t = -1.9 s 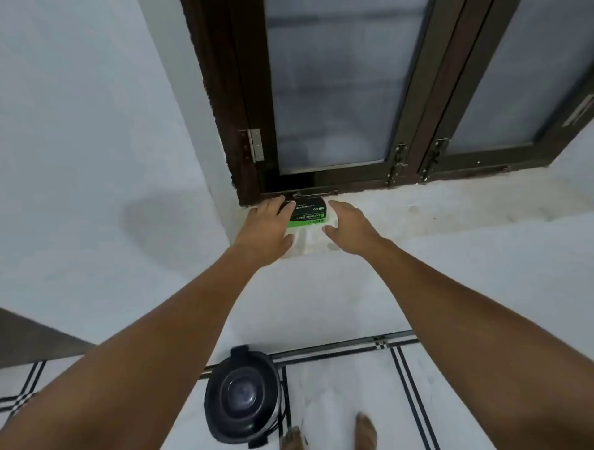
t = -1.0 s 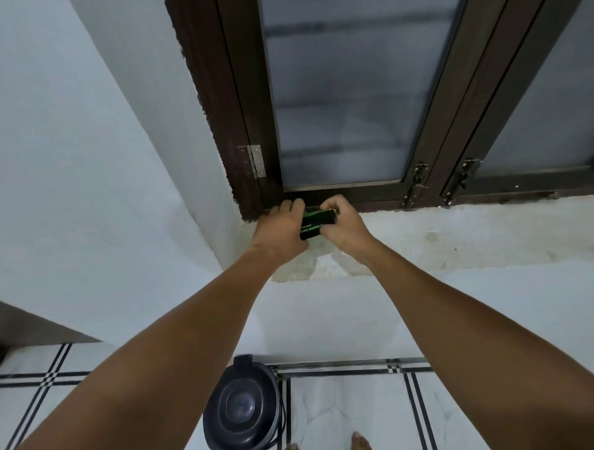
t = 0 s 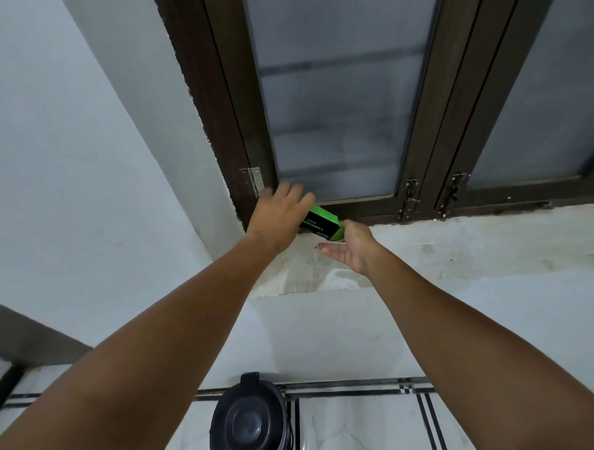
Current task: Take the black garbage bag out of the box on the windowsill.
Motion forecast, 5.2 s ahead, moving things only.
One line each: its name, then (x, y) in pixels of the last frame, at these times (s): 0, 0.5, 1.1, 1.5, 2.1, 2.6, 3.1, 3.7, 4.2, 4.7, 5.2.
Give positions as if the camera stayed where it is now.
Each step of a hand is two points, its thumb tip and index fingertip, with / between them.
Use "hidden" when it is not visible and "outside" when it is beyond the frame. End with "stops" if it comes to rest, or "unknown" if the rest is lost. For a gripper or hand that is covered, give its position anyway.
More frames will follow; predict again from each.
green and black garbage bag box: (314, 219) (316, 201) (296, 233) (298, 247) (291, 262) stops
roll of black garbage bags: hidden (340, 232) (365, 233) (346, 230) (305, 220) (298, 224) (296, 222) (285, 231) (278, 222) (287, 219) (287, 220)
black garbage bag: hidden hidden hidden hidden hidden hidden (318, 225) (316, 239) (310, 226) (318, 232) (317, 227)
left hand: (289, 231)/(299, 203) (290, 201)/(305, 176) (283, 240)/(281, 220) (279, 260)/(293, 230) (294, 207)/(303, 223) (303, 210)/(309, 220) (297, 213)/(305, 219) (300, 218)/(300, 221) (295, 216)/(287, 209) (296, 212)/(299, 213) (300, 212)/(299, 212)
right hand: (340, 225)/(331, 226) (343, 212)/(334, 225) (374, 216)/(381, 227) (352, 225)/(362, 233) (308, 230)/(316, 220) (306, 205)/(307, 218) (323, 215)/(318, 214) (299, 226)/(313, 228) (328, 220)/(327, 212) (307, 216)/(318, 222) (335, 222)/(334, 209)

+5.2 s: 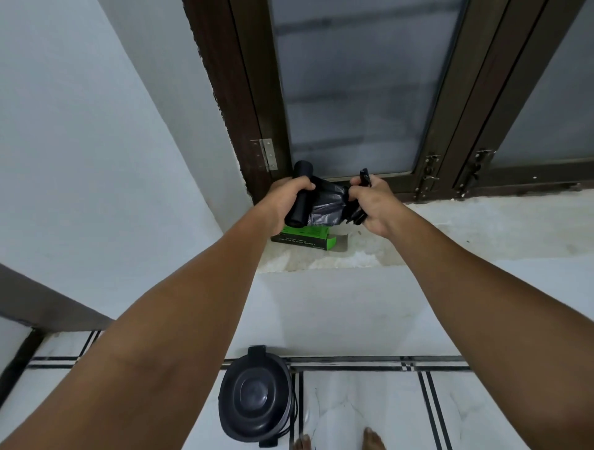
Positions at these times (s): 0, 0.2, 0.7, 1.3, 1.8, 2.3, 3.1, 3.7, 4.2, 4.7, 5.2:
roll of black garbage bags: (300, 195) (301, 196) (297, 200) (289, 203) (297, 202) (295, 202) (299, 203) (311, 198) (314, 196) (314, 200) (314, 195)
black garbage bag: (330, 203) (334, 202) (332, 206) (329, 206) (332, 204) (331, 205) (334, 218) (335, 200) (336, 196) (343, 205) (333, 188)
left hand: (314, 187)/(312, 187) (311, 183)/(313, 188) (316, 184)/(310, 184) (314, 188)/(301, 186) (311, 186)/(309, 188) (314, 182)/(307, 180) (308, 171)/(315, 187) (316, 162)/(323, 185) (308, 159)/(321, 179) (314, 162)/(324, 177) (313, 154)/(318, 170)
right hand: (349, 198)/(349, 185) (356, 194)/(344, 184) (337, 189)/(339, 192) (348, 184)/(345, 185) (339, 189)/(342, 192) (356, 189)/(343, 181) (317, 192)/(327, 209) (332, 178)/(324, 187) (333, 176)/(323, 184) (317, 165)/(311, 194) (329, 167)/(324, 174)

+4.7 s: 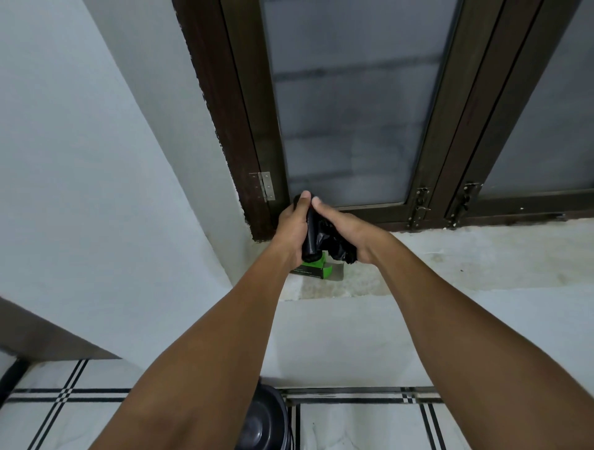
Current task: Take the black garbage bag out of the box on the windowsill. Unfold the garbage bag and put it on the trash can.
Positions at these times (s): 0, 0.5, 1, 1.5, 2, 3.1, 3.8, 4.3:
roll of black garbage bags: (310, 230) (310, 225) (307, 218) (309, 218) (312, 230) (321, 234) (322, 233) (351, 248)
black garbage bag: (337, 243) (328, 225) (338, 233) (332, 231) (332, 190) (390, 259) stops
left hand: (310, 194)/(320, 208) (309, 187)/(314, 201) (314, 183)/(309, 193) (309, 177)/(322, 200) (303, 195)/(310, 212) (330, 214)/(320, 210) (319, 213)/(310, 209) (287, 270)/(289, 247)
right hand: (313, 198)/(307, 225) (325, 200)/(319, 206) (305, 200)/(305, 223) (314, 202)/(305, 208) (325, 151)/(315, 176) (371, 219)/(382, 201) (326, 229)/(325, 228) (356, 241)/(356, 240)

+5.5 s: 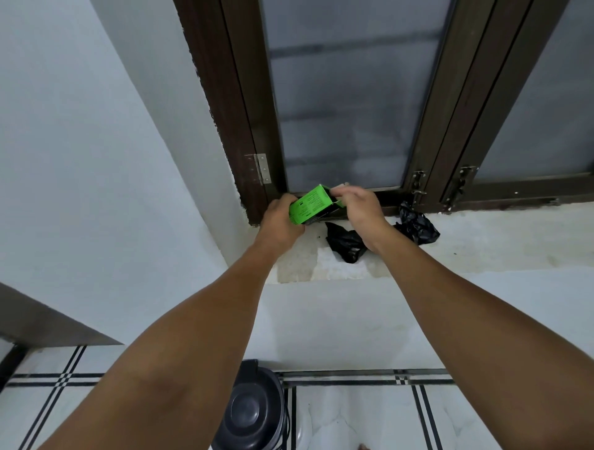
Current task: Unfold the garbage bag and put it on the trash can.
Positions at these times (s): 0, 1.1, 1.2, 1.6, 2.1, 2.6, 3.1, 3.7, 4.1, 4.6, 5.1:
green and black garbage bag box: (311, 205) (310, 203) (309, 202) (304, 209) (300, 237) (303, 235) (311, 235) (291, 238) stops
black garbage bag: (388, 235) (388, 235) (388, 235) (388, 235) (388, 235) (388, 235) (378, 241) (365, 298) outside hidden hidden
left hand: (302, 229)/(297, 205) (303, 224)/(298, 200) (303, 222)/(298, 199) (298, 219)/(287, 205) (297, 238)/(293, 219) (290, 238)/(301, 218) (308, 232)/(310, 220) (323, 275)/(328, 252) (322, 309)/(298, 263) (201, 336)/(226, 325) (60, 365)/(98, 365)
right hand: (340, 193)/(327, 195) (332, 190)/(335, 198) (332, 186)/(331, 199) (330, 203)/(320, 200) (324, 231)/(317, 226) (328, 230)/(320, 225) (372, 258)/(370, 244) (358, 286)/(351, 271) (328, 289)/(325, 288) (229, 351)/(254, 319) (103, 410)/(105, 411)

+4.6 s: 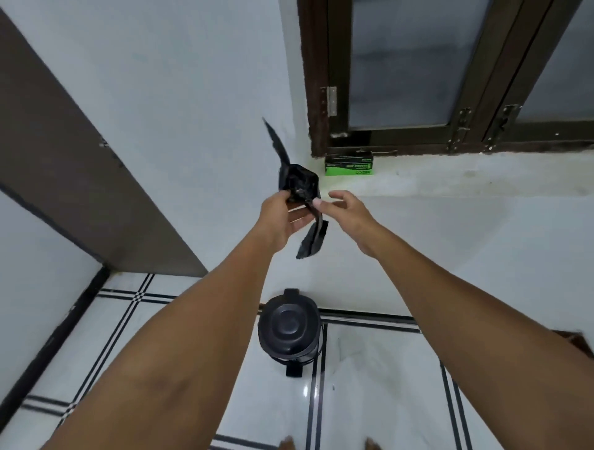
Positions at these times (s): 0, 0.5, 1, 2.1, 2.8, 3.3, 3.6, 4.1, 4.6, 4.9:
black garbage bag: (300, 188) (208, 230) (229, 261) (235, 281) (236, 266) (233, 269) (229, 279) (236, 279) (236, 280) (232, 287)
left hand: (291, 197)/(307, 194) (203, 204)/(219, 216) (219, 279)/(233, 266) (239, 256)/(235, 245) (219, 270)/(218, 261) (222, 263)/(229, 264) (238, 262)/(238, 263) (248, 281)/(250, 264) (230, 274)/(224, 244) (225, 264)/(222, 271)
right hand: (313, 200)/(325, 195) (225, 239)/(223, 244) (265, 250)/(266, 251) (247, 263)/(250, 258) (268, 248)/(272, 246) (268, 240)/(276, 243) (247, 261)/(260, 249) (253, 257)/(260, 253) (253, 260)/(266, 254) (239, 264)/(255, 255)

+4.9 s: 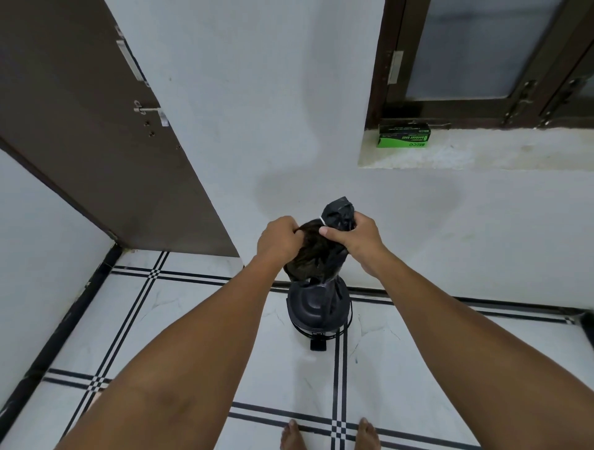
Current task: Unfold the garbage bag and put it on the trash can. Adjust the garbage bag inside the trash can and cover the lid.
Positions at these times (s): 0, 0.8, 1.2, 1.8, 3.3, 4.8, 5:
black garbage bag: (319, 251) (316, 259) (321, 205) (311, 293) (307, 318) hidden (315, 310)
left hand: (297, 230)/(295, 237) (276, 238)/(274, 246) (297, 222)/(303, 222) (287, 281)/(288, 286) (284, 311)/(283, 321) unknown
right hand: (320, 229)/(331, 222) (323, 251)/(329, 244) (337, 233)/(334, 223) (349, 284)/(342, 274) (331, 316)/(331, 305) unknown

